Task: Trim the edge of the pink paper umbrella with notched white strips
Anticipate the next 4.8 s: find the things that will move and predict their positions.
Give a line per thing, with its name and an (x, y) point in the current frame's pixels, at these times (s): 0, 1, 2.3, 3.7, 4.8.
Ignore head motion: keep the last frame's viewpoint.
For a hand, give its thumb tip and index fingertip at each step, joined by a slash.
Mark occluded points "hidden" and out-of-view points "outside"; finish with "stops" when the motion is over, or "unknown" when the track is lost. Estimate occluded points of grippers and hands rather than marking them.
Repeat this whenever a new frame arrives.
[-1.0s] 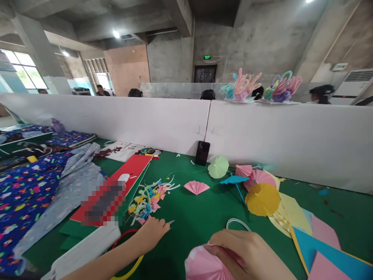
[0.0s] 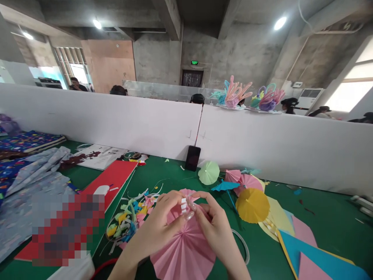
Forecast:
large pink pleated paper umbrella canopy: (183, 240) (181, 241) (179, 242) (179, 231) (179, 252)
small notched white tape strips: (184, 205) (179, 211) (180, 208) hidden (176, 185)
left hand: (188, 211)/(188, 207) (177, 203)/(181, 218) (178, 201)/(182, 213) (176, 201)/(185, 198) (179, 212)/(177, 186)
right hand: (192, 202)/(189, 201) (189, 211)/(178, 201) (186, 213)/(176, 202) (183, 215)/(175, 201) (187, 214)/(190, 190)

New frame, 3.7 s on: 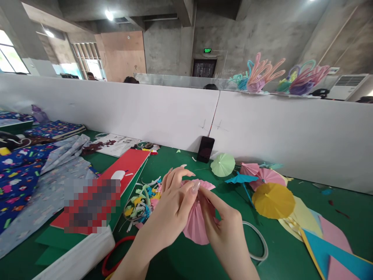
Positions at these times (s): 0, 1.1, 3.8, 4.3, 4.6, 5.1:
large pink pleated paper umbrella canopy: (197, 216) (199, 236) (191, 226) (195, 222) (190, 233) (185, 235)
small notched white tape strips: hidden (194, 169) (185, 169) (174, 170) (196, 197) (190, 194)
left hand: (194, 185)/(203, 184) (198, 196)/(196, 170) (186, 187)/(187, 170) (167, 177)/(176, 178) (192, 192)/(194, 205) (186, 188)/(188, 198)
right hand: (201, 201)/(192, 186) (207, 200)/(209, 176) (217, 228)/(225, 187) (205, 193)/(197, 194) (200, 197)/(189, 194) (199, 203)/(185, 191)

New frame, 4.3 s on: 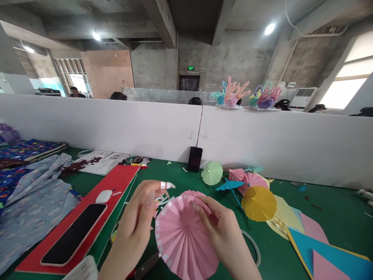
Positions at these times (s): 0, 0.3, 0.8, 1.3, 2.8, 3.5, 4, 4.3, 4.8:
large pink pleated paper umbrella canopy: (186, 236) (182, 247) (178, 250) (177, 257) (178, 250) (175, 250) (178, 253) (180, 253) (186, 254)
small notched white tape strips: (164, 185) (186, 209) (180, 207) hidden hidden (172, 189) (180, 188) (180, 183) (185, 219)
left hand: (157, 193)/(167, 192) (182, 204)/(184, 217) (177, 201)/(179, 212) (175, 205)/(176, 218) (181, 199)/(182, 210) (180, 198)/(174, 197) (180, 207)/(182, 188) (175, 198)/(182, 180) (179, 208)/(187, 226)
right hand: (194, 204)/(188, 206) (190, 208)/(180, 207) (189, 215)/(176, 204) (191, 225)/(174, 207) (194, 225)/(178, 215) (194, 226)/(176, 207) (195, 221)/(191, 189) (193, 217)/(190, 190) (191, 213)/(180, 211)

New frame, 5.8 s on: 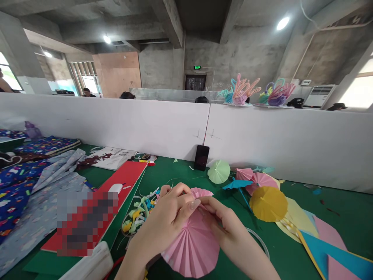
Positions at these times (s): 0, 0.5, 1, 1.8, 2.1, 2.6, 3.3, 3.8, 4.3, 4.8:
large pink pleated paper umbrella canopy: (191, 237) (191, 238) (192, 241) (193, 247) (192, 247) (195, 245) (202, 235) (199, 239) stops
left hand: (195, 198)/(192, 216) (192, 196)/(188, 217) (194, 200)/(191, 218) (195, 198)/(183, 218) (195, 200)/(182, 219) (203, 202)/(192, 214) (201, 195)/(196, 208) (193, 191)/(192, 210) (189, 191)/(191, 211) (181, 185)/(180, 192)
right hand: (204, 215)/(190, 205) (201, 208)/(192, 205) (203, 212)/(188, 204) (205, 218)/(187, 210) (205, 222)/(186, 213) (203, 212)/(192, 215) (204, 205)/(198, 210) (206, 208)/(194, 206) (204, 211)/(191, 205) (209, 212)/(198, 210)

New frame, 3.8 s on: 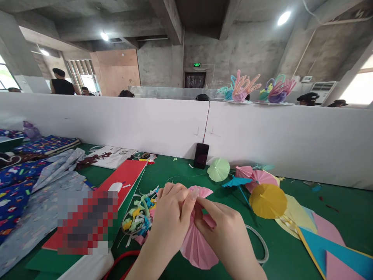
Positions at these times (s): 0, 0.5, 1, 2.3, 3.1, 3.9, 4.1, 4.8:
large pink pleated paper umbrella canopy: (198, 237) (198, 236) (197, 237) (209, 259) (204, 245) stops
scissors with red and yellow handles: (125, 260) (125, 260) (125, 260) (125, 260) (142, 275) (151, 272) (172, 250) (171, 183)
thin roll of white tape: (254, 244) (254, 244) (254, 244) (254, 244) (254, 244) (250, 236) (250, 232) (196, 189)
left hand: (192, 189)/(191, 208) (188, 190)/(190, 209) (179, 183)/(178, 190) (178, 228)/(181, 227) outside/(135, 265) (163, 265)/(157, 257) (188, 244)/(180, 230) (190, 176)/(182, 186)
right hand: (205, 207)/(193, 204) (203, 209)/(190, 204) (208, 210)/(197, 208) (212, 225)/(209, 231) (231, 221)/(232, 214) (243, 245)/(241, 234) (249, 225)/(242, 222) (208, 198)/(204, 180)

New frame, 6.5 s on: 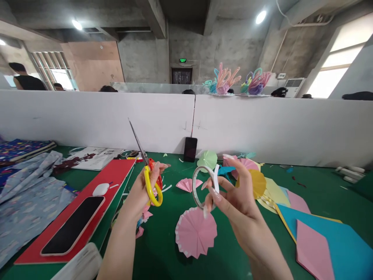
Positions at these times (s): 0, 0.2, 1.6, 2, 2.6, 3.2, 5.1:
scissors with red and yellow handles: (148, 167) (155, 169) hidden hidden (172, 193) (188, 204) hidden
thin roll of white tape: (205, 187) (198, 182) (193, 188) (192, 189) (203, 193) (221, 198) (227, 193)
right hand: (215, 189)/(222, 163) (193, 194)/(181, 194) (201, 198)/(197, 175) (198, 194)/(190, 183) (206, 192)/(197, 195) (229, 204)/(220, 206) (239, 202)/(229, 206)

